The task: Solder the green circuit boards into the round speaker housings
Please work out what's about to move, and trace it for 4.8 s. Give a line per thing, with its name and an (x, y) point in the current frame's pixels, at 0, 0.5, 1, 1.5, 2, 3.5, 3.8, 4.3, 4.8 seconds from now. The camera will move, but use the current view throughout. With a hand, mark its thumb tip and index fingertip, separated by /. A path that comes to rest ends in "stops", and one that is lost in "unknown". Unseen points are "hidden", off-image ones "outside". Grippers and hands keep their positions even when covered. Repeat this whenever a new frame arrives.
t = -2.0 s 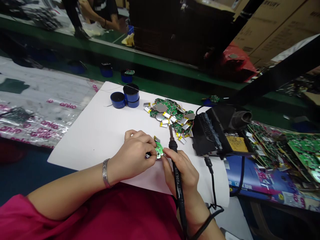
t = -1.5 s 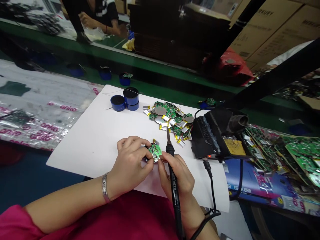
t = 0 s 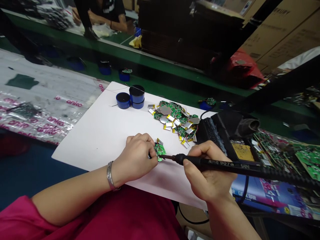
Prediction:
black soldering iron: (207, 163) (207, 165) (216, 173) (186, 181) (190, 173) (186, 170) (188, 174) (196, 178) (220, 190)
round green circuit board: (159, 152) (160, 153) (160, 155) (160, 155) (168, 144) (166, 75) stops
round blue speaker housing: (151, 154) (153, 155) (152, 156) (152, 157) (160, 148) (160, 77) stops
round blue speaker housing: (123, 101) (123, 101) (123, 101) (123, 101) (123, 101) (120, 110) (136, 137) (135, 125) (163, 148)
left hand: (152, 154)/(153, 160) (152, 155)/(153, 162) (153, 155)/(154, 162) (154, 155)/(154, 161) (157, 152)/(153, 150) (126, 114)/(119, 106) (140, 126)/(133, 132) (133, 119)/(132, 116) (156, 155)/(161, 146)
right hand: (185, 158)/(193, 162) (186, 161)/(194, 165) (192, 161)/(199, 163) (172, 159)/(175, 151) (179, 156)/(184, 150) (177, 157)/(181, 151) (178, 158)/(181, 152) (185, 160)/(188, 154) (204, 169)/(210, 165)

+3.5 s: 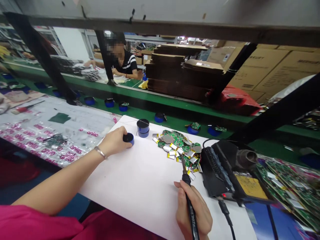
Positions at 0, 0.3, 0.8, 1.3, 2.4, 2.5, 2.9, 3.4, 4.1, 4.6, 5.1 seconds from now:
black soldering iron: (190, 205) (193, 211) (201, 216) (227, 233) (206, 203) (203, 203) (202, 208) (182, 213) (201, 216) stops
round blue speaker housing: (129, 139) (140, 166) (140, 154) (166, 178) (168, 184) stops
round green circuit board: hidden hidden hidden hidden (176, 174) (175, 176) (183, 173) (168, 184) (171, 181) stops
left hand: (133, 143)/(128, 136) (144, 155)/(138, 161) (139, 149)/(138, 145) (159, 186)/(164, 176) (180, 169)/(179, 162) (179, 171)/(177, 161) (158, 182)/(155, 170) (163, 181)/(165, 182) (170, 189)/(173, 191) (171, 189)/(173, 191) (174, 188)/(173, 191)
right hand: (180, 190)/(182, 183) (181, 191)/(183, 183) (189, 194)/(190, 186) (208, 205)/(212, 199) (185, 181)/(188, 169) (184, 182)/(185, 171) (185, 183)/(193, 174) (172, 193)/(174, 186) (180, 191)/(183, 182) stops

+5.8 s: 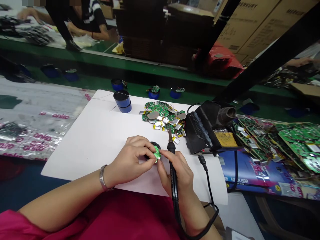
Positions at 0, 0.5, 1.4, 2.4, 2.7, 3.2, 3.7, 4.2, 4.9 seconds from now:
black soldering iron: (174, 176) (213, 185) (190, 199) (184, 197) (196, 176) (173, 177) (169, 179) (201, 163) (196, 164)
left hand: (154, 157)/(155, 161) (151, 157)/(152, 162) (150, 156)/(151, 162) (150, 157)/(151, 162) (150, 157)/(151, 162) (150, 157)/(152, 162) (146, 157)/(147, 161) stops
right hand: (161, 161)/(161, 150) (200, 174)/(197, 167) (175, 179)/(178, 200) (171, 180)/(177, 200) (180, 167)/(185, 153) (161, 163)/(158, 153) (158, 163)/(156, 153) (182, 155)/(183, 151) (177, 158)/(183, 161)

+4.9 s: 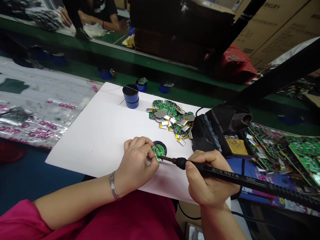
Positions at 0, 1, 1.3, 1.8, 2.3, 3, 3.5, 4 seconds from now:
black soldering iron: (207, 170) (204, 166) (207, 166) (206, 164) (213, 170) (222, 172) (254, 152) (281, 135)
right hand: (186, 162)/(193, 166) (183, 157)/(190, 163) (185, 158)/(192, 162) (185, 158)/(193, 163) (189, 160)/(197, 165) (202, 161)/(211, 165) unknown

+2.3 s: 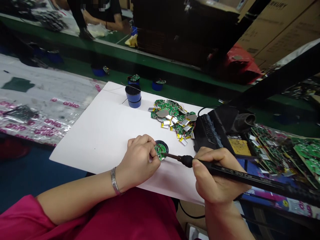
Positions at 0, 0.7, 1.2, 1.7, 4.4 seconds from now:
black soldering iron: (215, 169) (224, 172) (257, 153) (285, 135) (285, 135)
round blue speaker housing: (161, 149) (161, 149) (161, 149) (161, 151) (165, 85)
round green circuit board: (161, 151) (160, 152) (158, 152) (160, 152) (168, 79)
left hand: (152, 156)/(154, 160) (152, 156)/(154, 160) (153, 155)/(153, 160) (155, 156)/(156, 154) (102, 96)/(103, 93)
right hand: (191, 159)/(199, 164) (204, 160)/(213, 164) unknown

